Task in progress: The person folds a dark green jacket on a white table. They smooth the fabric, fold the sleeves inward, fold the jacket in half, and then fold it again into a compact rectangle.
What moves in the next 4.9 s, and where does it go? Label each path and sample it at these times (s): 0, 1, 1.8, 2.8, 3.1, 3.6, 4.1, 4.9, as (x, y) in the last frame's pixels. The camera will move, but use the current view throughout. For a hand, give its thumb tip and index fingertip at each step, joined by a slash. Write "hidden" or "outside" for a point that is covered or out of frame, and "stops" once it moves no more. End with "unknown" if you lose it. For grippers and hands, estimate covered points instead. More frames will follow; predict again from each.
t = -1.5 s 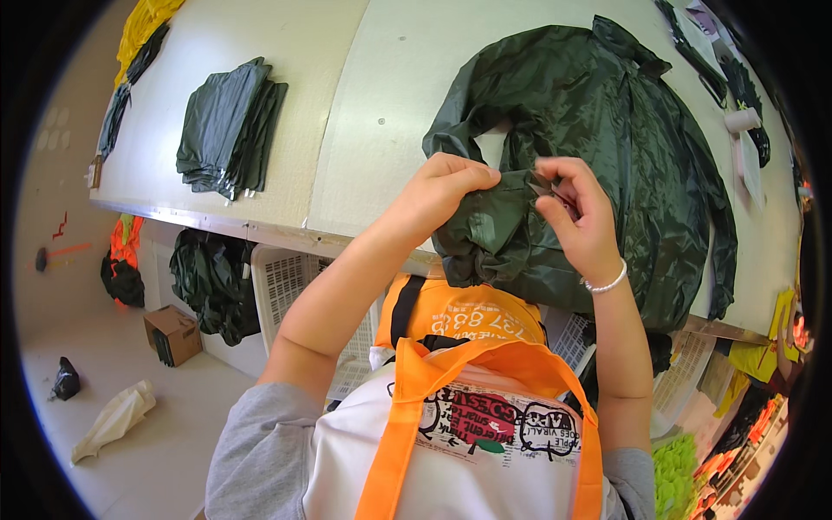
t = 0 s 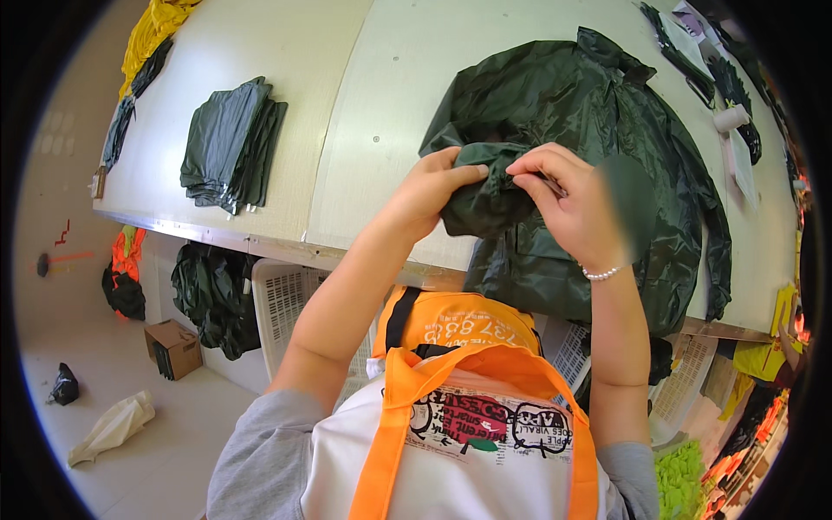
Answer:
dark green jacket: (601, 182) (605, 178) (607, 174) (606, 177) (603, 180) (604, 184) (598, 188) (578, 198)
small metal thread snips: (549, 182) hidden (564, 182) (558, 189) (559, 209) (554, 197) (515, 229) (534, 252)
left hand: (481, 165)/(480, 153) (499, 184)/(505, 188) (491, 176)/(504, 178) (504, 196)/(507, 197) (484, 228)/(496, 225) (492, 257)/(487, 210) (451, 172)/(439, 161) (451, 226)/(444, 226)
right hand: (525, 179)/(521, 169) (521, 191)/(536, 173) (538, 196)/(559, 175) (550, 195)/(558, 181) (543, 233)/(520, 202) (516, 213)/(533, 199) (506, 216)/(515, 208) (513, 241)/(528, 230)

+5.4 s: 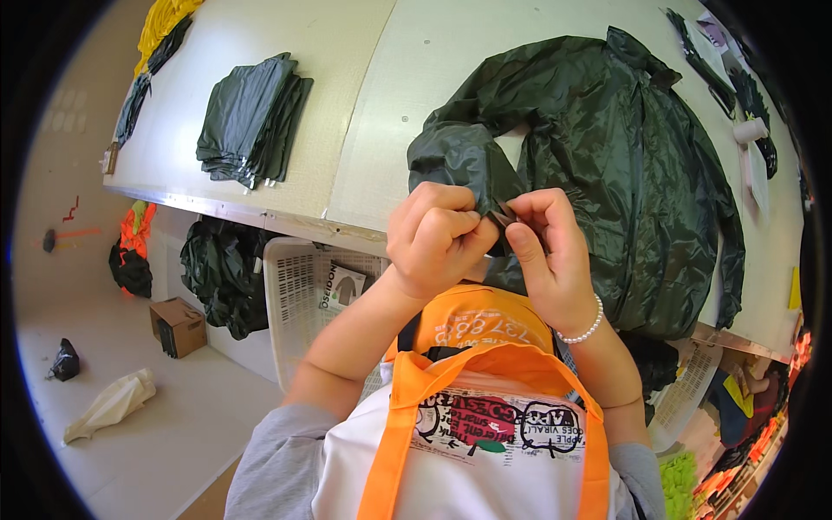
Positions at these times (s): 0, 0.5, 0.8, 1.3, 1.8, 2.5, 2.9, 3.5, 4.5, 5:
dark green jacket: (618, 179) (613, 172) (632, 189) (631, 187) (647, 166) (647, 161) (650, 159) (635, 172) (649, 169) (657, 169)
small metal thread snips: (507, 216) (506, 207) (590, 248) (638, 276) (691, 235) (675, 200) (669, 197) (695, 235) (710, 239) (706, 229)
left hand: (472, 206)/(465, 217) (417, 223)/(402, 233) (314, 233)/(311, 206) (548, 228)/(546, 185) (582, 182)/(576, 147) (663, 194)/(657, 195) (666, 195)/(661, 195) (647, 257)/(643, 249) (695, 231)/(695, 222) (695, 222)/(692, 219)
right hand: (506, 229)/(514, 213) (506, 224)/(514, 207) (605, 274)/(606, 267) (643, 277)/(650, 256) (694, 237)/(694, 218) (674, 207)/(679, 197) (669, 204)/(674, 196) (698, 234)/(700, 221) (708, 239)/(712, 234) (706, 237)/(711, 229)

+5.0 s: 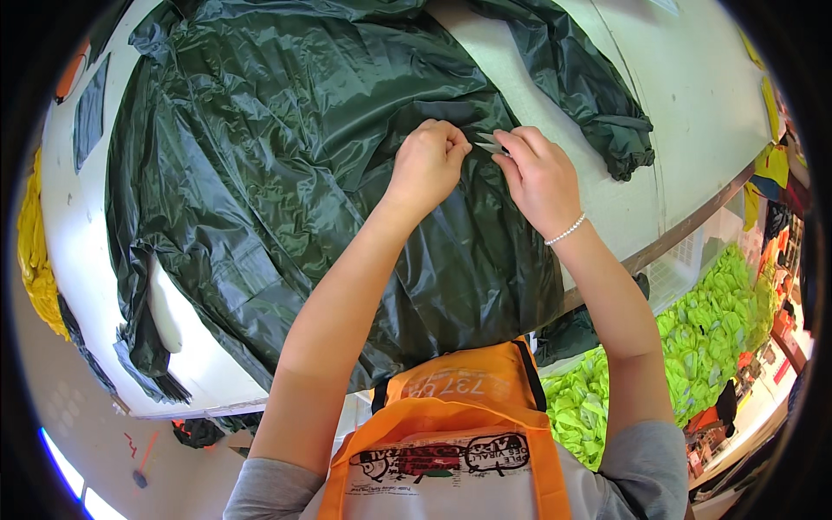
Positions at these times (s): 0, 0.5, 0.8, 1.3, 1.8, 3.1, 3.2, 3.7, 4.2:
dark green jacket: (312, 175) (303, 178) (301, 178) (298, 194) (314, 206) (315, 209) (310, 206) (295, 203) (290, 214)
small metal thread snips: (493, 144) (491, 144) (487, 142) (515, 144) hidden hidden hidden (396, 155) (382, 188)
left hand: (464, 146)/(458, 143) (465, 145)/(458, 143) (467, 145)/(460, 145) (476, 225)/(467, 222) (384, 403)/(375, 414) (409, 344)/(383, 331) (373, 277)/(323, 257) (336, 160)/(339, 181) (336, 161)/(346, 184)
right hand: (501, 158)/(503, 139) (504, 158)/(504, 139) (500, 155)/(500, 138) (502, 151)/(503, 119) (468, 154)/(442, 110) (384, 117)/(397, 107) (386, 117)/(399, 109) (392, 177)/(390, 132) (378, 203)/(374, 184)

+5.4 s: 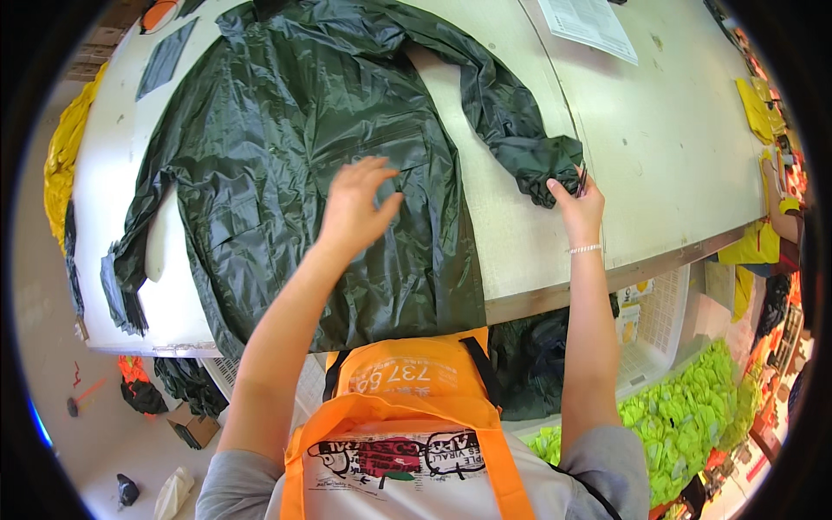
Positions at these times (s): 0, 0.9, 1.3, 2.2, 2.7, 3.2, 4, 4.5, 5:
dark green jacket: (318, 156) (277, 218) (270, 224) (258, 244) (264, 237) (259, 233) (256, 233) (248, 237) (249, 241)
small metal thread snips: (581, 179) (440, 238) (453, 230) (438, 250) (412, 253) (450, 257) (526, 218) (544, 259) (523, 293)
left hand: (390, 197)/(389, 173) (337, 263)/(336, 219) (363, 245)/(375, 244) (381, 274)/(375, 264) (390, 271)/(380, 262) (369, 247)/(375, 235) (395, 243)/(374, 235) (289, 264)/(276, 267) (369, 275)/(351, 285)
right hand: (546, 183)/(561, 165) (408, 252)/(409, 245) (414, 242)/(418, 231) (406, 254)/(411, 234) (413, 262)/(419, 245) (419, 289)/(431, 252) (451, 212)/(483, 216) (509, 239)/(527, 257) (491, 286)/(513, 274)

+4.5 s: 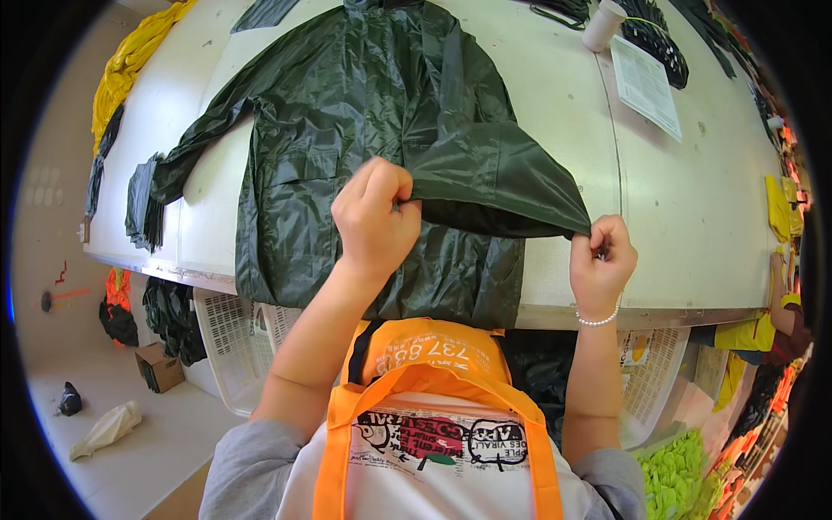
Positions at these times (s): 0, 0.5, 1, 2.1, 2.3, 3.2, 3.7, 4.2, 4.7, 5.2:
dark green jacket: (380, 149) (375, 155) (389, 154) (356, 188) (371, 161) (357, 192) (347, 192) (344, 191) (353, 188) (308, 207)
small metal thread snips: (602, 251) (581, 274) (530, 258) hidden hidden (402, 287) (411, 275) (412, 269) (437, 259) (359, 271)
left hand: (402, 189)/(400, 181) (471, 220)/(466, 215) (492, 256)/(491, 254) (319, 287)/(298, 261) (330, 192)/(311, 165) (361, 278)/(366, 259) (386, 270)/(384, 262) (390, 271)/(389, 263) (370, 300)/(366, 289) (309, 275)/(304, 276)
right hand: (578, 232)/(591, 245) (556, 265)/(578, 257) (524, 267)/(528, 254) (450, 288)/(446, 262) (474, 185)/(472, 159) (391, 286)/(393, 280) (403, 277)/(417, 272) (406, 273)/(416, 264) (414, 257)/(424, 265) (349, 284)/(358, 267)

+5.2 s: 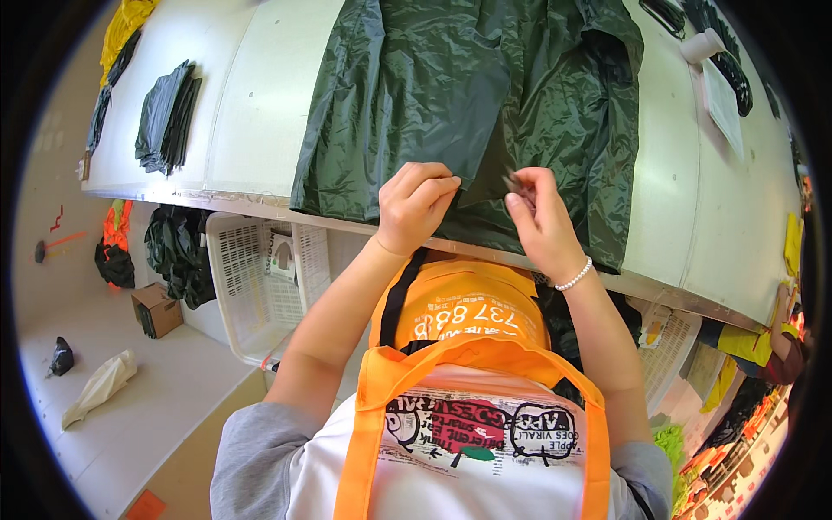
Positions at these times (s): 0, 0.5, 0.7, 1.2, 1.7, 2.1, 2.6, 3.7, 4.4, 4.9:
dark green jacket: (474, 97) (470, 90) (470, 88) (471, 83) (472, 82) (469, 79) (486, 72) (513, 95) (563, 109) (529, 348)
small metal thread snips: (519, 187) (471, 202) (468, 196) (506, 178) (486, 173) (444, 176) (575, 142) (724, 177) (732, 187) (732, 187)
left hand: (448, 183)/(452, 181) (457, 185)/(463, 184) (456, 181)/(456, 183) (434, 141)/(430, 143) (434, 136)/(441, 142) (448, 136)/(453, 150) (461, 161)/(461, 165) (499, 219)/(490, 185) (658, 246)/(673, 220) outside
right hand: (505, 201)/(514, 183) (489, 198)/(495, 189) (486, 192)/(491, 185) (499, 177)/(507, 166) (477, 169)/(494, 147) (478, 155)/(491, 138) (536, 145)/(567, 123) (710, 191)/(715, 186) (622, 155)/(613, 142) (677, 288)/(683, 272)

